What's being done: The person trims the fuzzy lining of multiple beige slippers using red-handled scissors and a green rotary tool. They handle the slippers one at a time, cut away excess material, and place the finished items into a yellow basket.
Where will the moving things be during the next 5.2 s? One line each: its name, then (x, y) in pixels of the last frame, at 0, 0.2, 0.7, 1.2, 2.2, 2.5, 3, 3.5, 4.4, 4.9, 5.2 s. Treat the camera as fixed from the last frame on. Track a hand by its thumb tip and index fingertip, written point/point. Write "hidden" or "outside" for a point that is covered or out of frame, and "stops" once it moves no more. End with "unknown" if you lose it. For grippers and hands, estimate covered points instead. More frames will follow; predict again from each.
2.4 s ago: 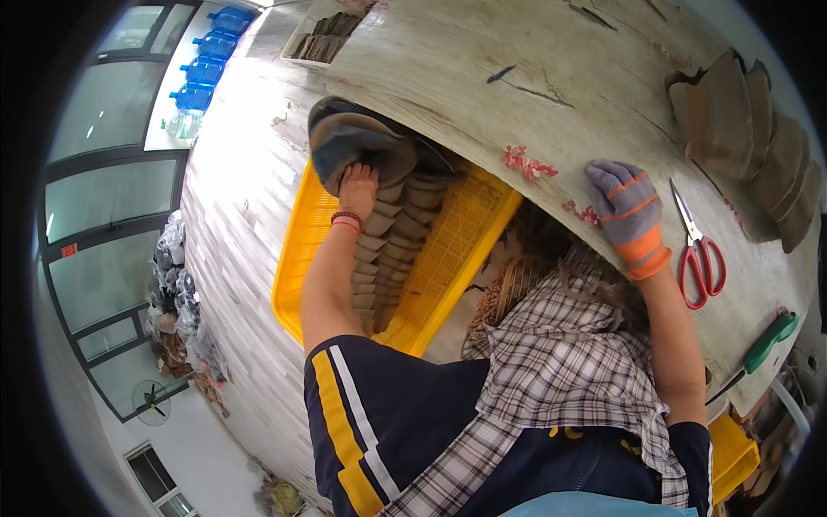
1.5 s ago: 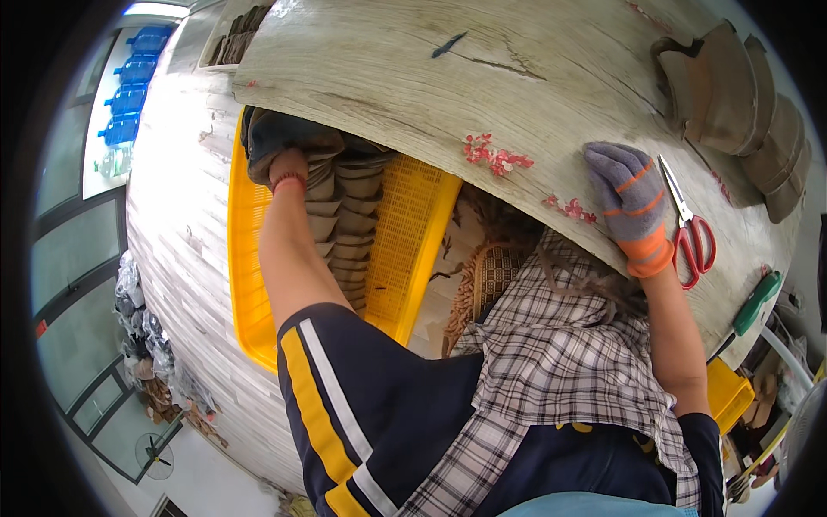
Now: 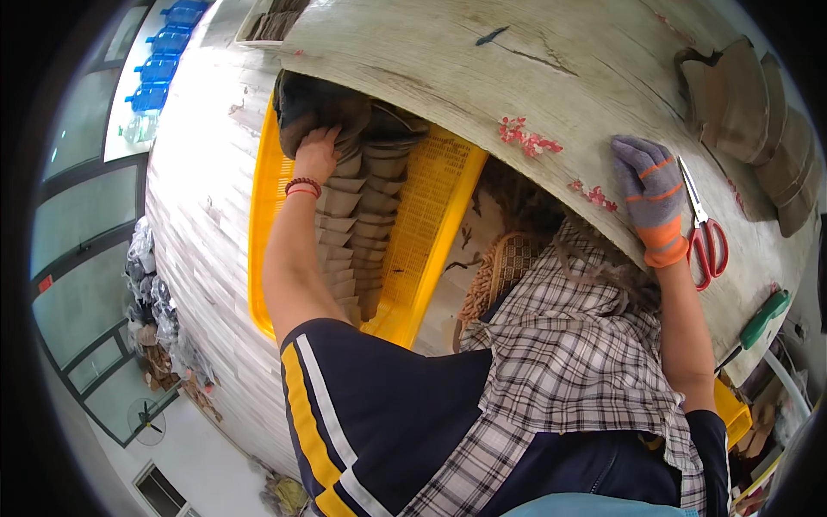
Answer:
yellow plastic basket: (375, 226) (375, 226) (359, 239) (367, 231) stops
red-handled scissors: (702, 226) (702, 226) (702, 226) (690, 208) (699, 215) stops
left hand: (337, 150)/(340, 123) (340, 187)/(336, 170) (416, 296)/(410, 289) (356, 303)/(335, 289) (327, 263)/(321, 255) (332, 256)/(327, 246) (332, 227)/(332, 205) (348, 197)/(347, 181) (347, 182)/(337, 162) (358, 186)/(354, 167) (417, 216)/(420, 194)
right hand: (625, 161)/(621, 146) (622, 158)/(619, 144) (637, 212)/(643, 192) (697, 242)/(706, 225) (703, 250)/(709, 235) stops

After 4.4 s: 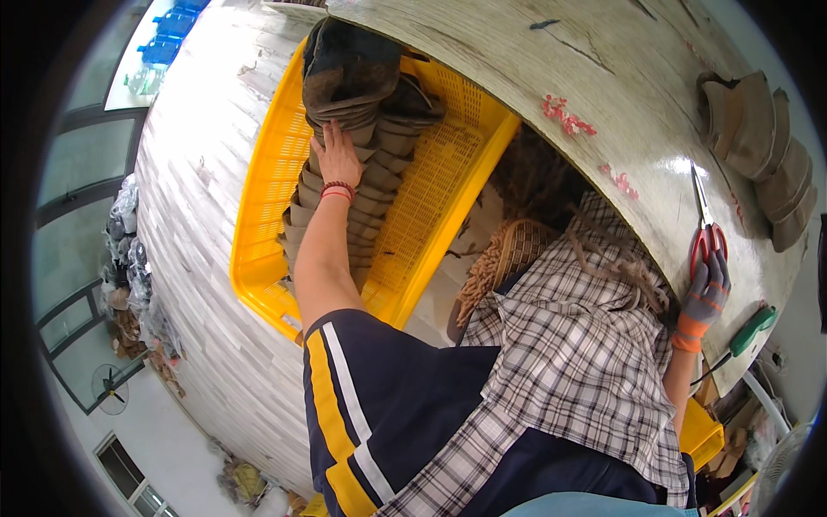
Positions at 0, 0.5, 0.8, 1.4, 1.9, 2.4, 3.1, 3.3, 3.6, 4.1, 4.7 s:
yellow plastic basket: (371, 191) (371, 191) (371, 191) (371, 191) (371, 191) (371, 191) (371, 191) (371, 191) (371, 191) (369, 202) (357, 205)
left hand: (352, 153)/(345, 130) (363, 157)/(363, 137) (416, 200)/(423, 178) (425, 207)/(420, 182) (423, 215)/(410, 195) (416, 216)/(401, 203) (402, 219)/(393, 222) (400, 217)/(378, 225) (382, 226)/(354, 233) (368, 292)/(371, 300) (349, 282)/(344, 285)
right hand: (708, 268)/(714, 254) (705, 266)/(712, 254) (703, 267)/(710, 254) (704, 266)/(712, 254) (705, 266)/(710, 253) (707, 267)/(712, 253) (706, 266)/(711, 253) (707, 266)/(713, 254) (705, 270)/(711, 257) (699, 263)/(707, 250) (675, 256)/(691, 249)

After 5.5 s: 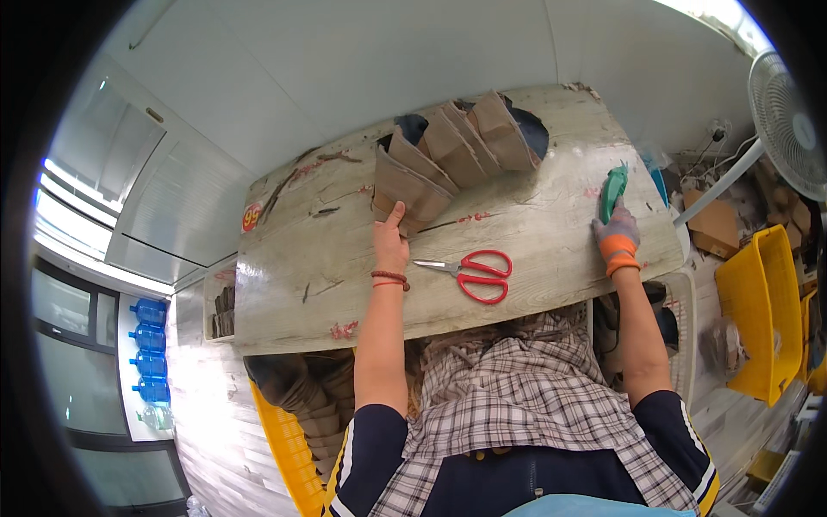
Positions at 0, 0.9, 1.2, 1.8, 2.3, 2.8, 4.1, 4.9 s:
green electric cutter: (612, 194) (553, 264) (561, 283) (552, 295) (542, 282) (535, 271) (567, 240) (569, 259)
beige slipper upper: (407, 196) (371, 260) (403, 261) (434, 262) (431, 242) (437, 235) (321, 223) (307, 252)
beige slipper upper: (416, 155) (416, 155) (416, 155) (416, 155) (416, 155) (416, 155) (416, 155) (355, 181)
left hand: (399, 201)/(398, 200) (313, 260)/(326, 244) (341, 254)/(355, 241) (371, 245)/(388, 231) (380, 257)/(385, 223) (433, 269)/(428, 239) (351, 265)/(336, 247) (326, 184)/(333, 174)
right hand: (599, 219)/(622, 197) (561, 291)/(574, 249) (569, 303)/(583, 261) (559, 312)/(574, 271) (541, 309)/(553, 266) (532, 302)/(541, 256) (561, 267)/(576, 247) (567, 288)/(586, 260)

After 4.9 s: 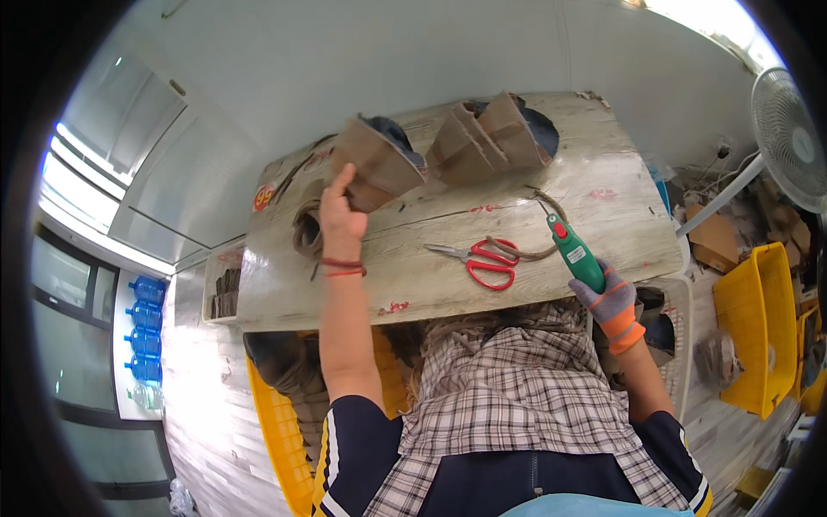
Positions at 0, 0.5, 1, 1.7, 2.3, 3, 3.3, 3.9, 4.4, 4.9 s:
green electric cutter: (576, 255) (535, 261) (529, 277) (519, 251) (534, 224) (585, 218) (589, 234) (588, 238) (572, 235) (565, 233)
beige slipper upper: (379, 163) (394, 231) (425, 232) (442, 210) (463, 200) (379, 158) (371, 168) stops
beige slipper upper: (459, 147) (459, 147) (459, 147) (459, 147) (459, 147) (459, 147) (459, 147) (495, 142) (429, 142) (407, 133)
beige slipper upper: (485, 140) (485, 140) (485, 140) (485, 140) (485, 140) (485, 140) (485, 140) (527, 140) (471, 138) (486, 121)
left hand: (346, 167)/(353, 159) (339, 226)/(357, 214) (370, 221)/(388, 210) (435, 250)/(431, 227) (452, 277)/(474, 257) (375, 201)/(371, 190) (425, 168)/(422, 171) (471, 152)/(464, 143) (411, 135)/(410, 128) (388, 130)/(384, 126)
right hand: (572, 286)/(591, 261) (545, 289)/(559, 249) (540, 306)/(554, 264) (520, 290)/(535, 250) (531, 262)/(546, 237) (578, 248)/(586, 236) (583, 263)/(592, 251) (580, 267)/(594, 252) (568, 264)/(585, 244) (561, 265)/(580, 238)

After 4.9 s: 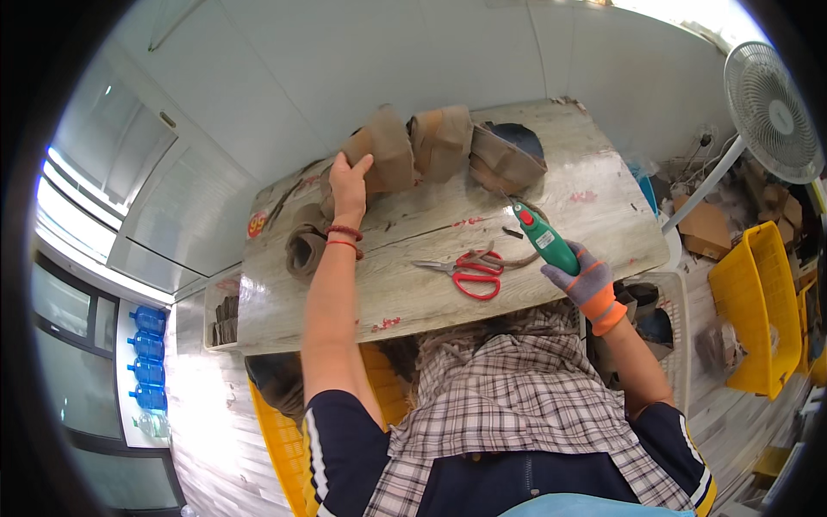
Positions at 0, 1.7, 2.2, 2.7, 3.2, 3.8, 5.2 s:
green electric cutter: (545, 239) (508, 248) (513, 226) (528, 204) (594, 213) (557, 233) (515, 247)
beige slipper upper: (380, 155) (411, 209) (419, 190) (453, 205) (372, 142) (406, 114) (406, 114)
beige slipper upper: (441, 142) (441, 142) (441, 142) (441, 142) (441, 142) (409, 163) (428, 197)
left hand: (368, 152)/(364, 149) (392, 244)/(387, 210) (437, 263)/(439, 244) (441, 287)/(460, 267) (400, 170)/(389, 161) (354, 153)/(367, 145) (390, 213)/(399, 188)
right hand: (544, 270)/(562, 243) (511, 292)/(525, 243) (513, 268)/(530, 233) (527, 239)/(537, 220) (587, 235)/(593, 228) (557, 265)/(579, 228) (518, 285)/(532, 244)

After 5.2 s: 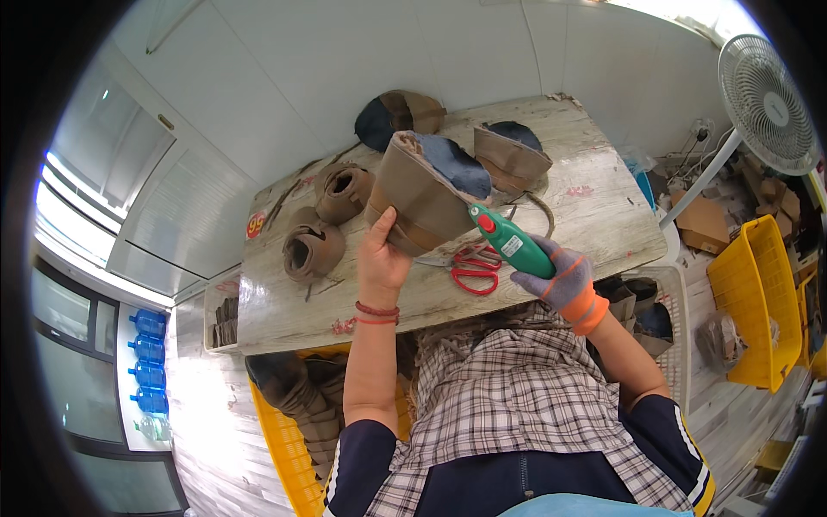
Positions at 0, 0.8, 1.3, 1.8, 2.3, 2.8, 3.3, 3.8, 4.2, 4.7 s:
green electric cutter: (512, 242) (531, 206) (573, 184) (612, 216) (582, 238) (545, 257) (547, 252) (543, 245) (538, 231) (541, 213)
beige slipper upper: (424, 194) (450, 171) (436, 175) (376, 159) stops
beige slipper upper: (512, 156) (512, 156) (512, 156) (508, 157) (452, 170) (440, 201) (456, 206) (461, 193) (462, 168) (470, 149)
left hand: (388, 210)/(396, 186) (452, 249)/(457, 228) (424, 234)/(424, 209) (477, 177)/(485, 183) (405, 167)/(413, 163) (391, 197)/(402, 194) (411, 201)/(422, 198) (410, 197)/(420, 184) (429, 204)/(422, 180) (458, 219)/(453, 196)
right hand: (515, 279)/(528, 238) (528, 241)/(541, 217) (565, 212)/(572, 201) (603, 238)/(611, 229) (580, 266)/(604, 229) (554, 283)/(571, 245) (553, 279)/(571, 239) (546, 276)/(565, 234) (537, 266)/(555, 226) (536, 247)/(556, 210)

